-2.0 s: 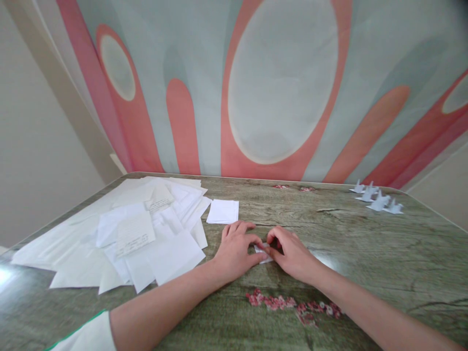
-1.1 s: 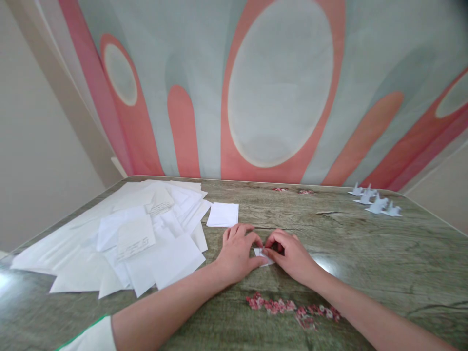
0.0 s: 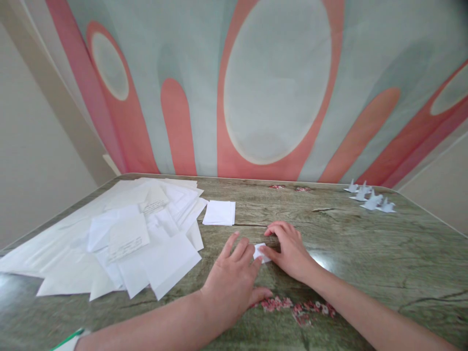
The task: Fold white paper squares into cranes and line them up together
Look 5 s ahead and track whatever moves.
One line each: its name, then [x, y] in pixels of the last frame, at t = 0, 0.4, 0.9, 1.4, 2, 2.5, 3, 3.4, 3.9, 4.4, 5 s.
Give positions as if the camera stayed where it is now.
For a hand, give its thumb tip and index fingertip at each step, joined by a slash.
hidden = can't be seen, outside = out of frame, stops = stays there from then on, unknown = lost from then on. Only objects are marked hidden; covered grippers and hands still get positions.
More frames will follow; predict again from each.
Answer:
left hand: [272, 295]/[262, 260] [270, 294]/[260, 266] [269, 286]/[263, 266] [259, 266]/[265, 259] [258, 258]/[260, 257] [253, 259]/[262, 252] [255, 252]/[262, 245] [258, 248]/[257, 235] [257, 256]/[260, 240] [256, 258]/[260, 255] [252, 269]/[263, 258]
right hand: [262, 248]/[267, 237] [264, 245]/[267, 237] [269, 243]/[267, 242] [267, 250]/[268, 249] [267, 251]/[267, 252] [270, 259]/[260, 245] [268, 248]/[269, 252] [274, 246]/[264, 237] [273, 250]/[262, 248] [272, 255]/[263, 249] [273, 253]/[267, 256]

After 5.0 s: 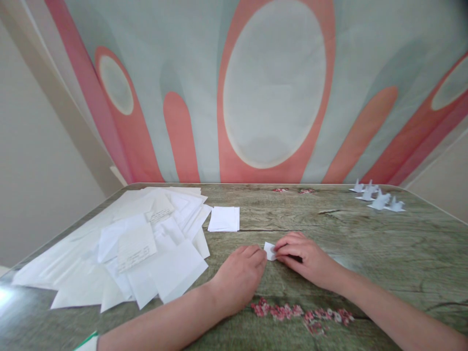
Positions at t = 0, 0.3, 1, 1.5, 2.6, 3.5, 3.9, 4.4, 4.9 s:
right hand: [280, 258]/[274, 261] [281, 256]/[278, 262] [282, 251]/[282, 257] [280, 249]/[278, 254] [280, 250]/[279, 255] [280, 251]/[278, 255] [279, 251]/[279, 254] [283, 249]/[274, 248] [289, 261]/[269, 254]

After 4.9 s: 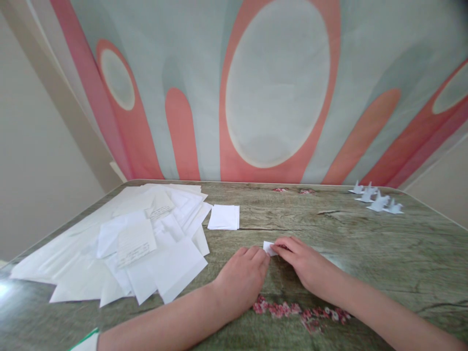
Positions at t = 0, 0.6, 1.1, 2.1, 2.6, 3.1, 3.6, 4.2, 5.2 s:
left hand: [262, 273]/[269, 259] [259, 272]/[270, 256] [261, 271]/[270, 255] [261, 271]/[269, 255] [257, 276]/[270, 256] [265, 254]/[263, 245] [267, 251]/[259, 246] [263, 250]/[260, 246] [260, 253]/[264, 252]
right hand: [288, 260]/[268, 253] [288, 264]/[272, 252] [292, 267]/[274, 253] [283, 248]/[283, 247] [278, 249]/[280, 251] [279, 252]/[279, 249] [281, 249]/[283, 246] [280, 256]/[275, 258] [275, 261]/[271, 263]

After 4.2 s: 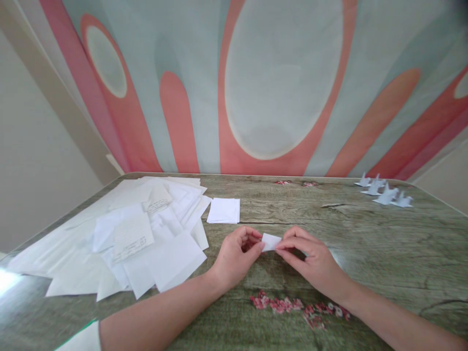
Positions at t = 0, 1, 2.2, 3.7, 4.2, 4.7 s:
left hand: [264, 245]/[261, 241] [261, 248]/[265, 246] [261, 249]/[266, 245] [261, 263]/[266, 259] [260, 267]/[265, 259] [259, 269]/[266, 258]
right hand: [281, 251]/[277, 253] [277, 256]/[272, 257] [275, 247]/[276, 253] [275, 247]/[276, 250] [275, 247]/[275, 247] [280, 247]/[270, 245]

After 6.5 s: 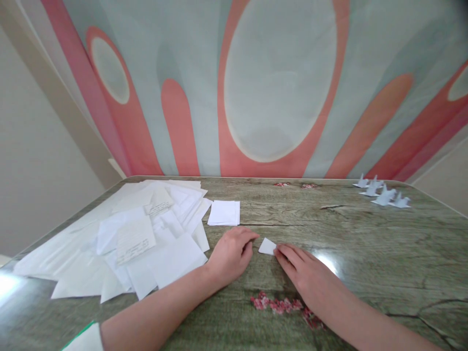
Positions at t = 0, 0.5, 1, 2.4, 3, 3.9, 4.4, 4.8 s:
left hand: [249, 244]/[261, 239] [257, 253]/[270, 237] [262, 260]/[271, 245] [266, 262]/[270, 263] [270, 254]/[271, 257] [271, 260]/[273, 258] [269, 259]/[270, 262] [268, 260]/[270, 264]
right hand: [298, 270]/[275, 254] [296, 266]/[274, 254] [291, 265]/[274, 252] [280, 264]/[273, 265] [282, 258]/[277, 264] [283, 261]/[273, 260] [283, 260]/[276, 263] [278, 260]/[271, 258]

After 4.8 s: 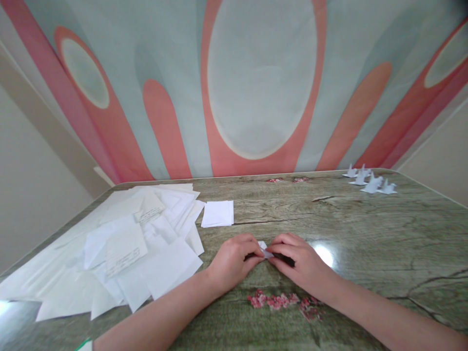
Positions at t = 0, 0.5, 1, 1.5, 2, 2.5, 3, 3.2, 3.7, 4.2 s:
left hand: [263, 258]/[265, 261] [261, 254]/[269, 255] [261, 248]/[267, 242] [260, 247]/[265, 240] [258, 247]/[265, 240] [259, 246]/[267, 242] [259, 247]/[266, 248] [260, 246]/[266, 248] [260, 246]/[266, 248] [258, 245]/[262, 245]
right hand: [273, 257]/[266, 256] [274, 260]/[265, 261] [275, 258]/[264, 260] [284, 257]/[264, 256] [284, 265]/[264, 259] stops

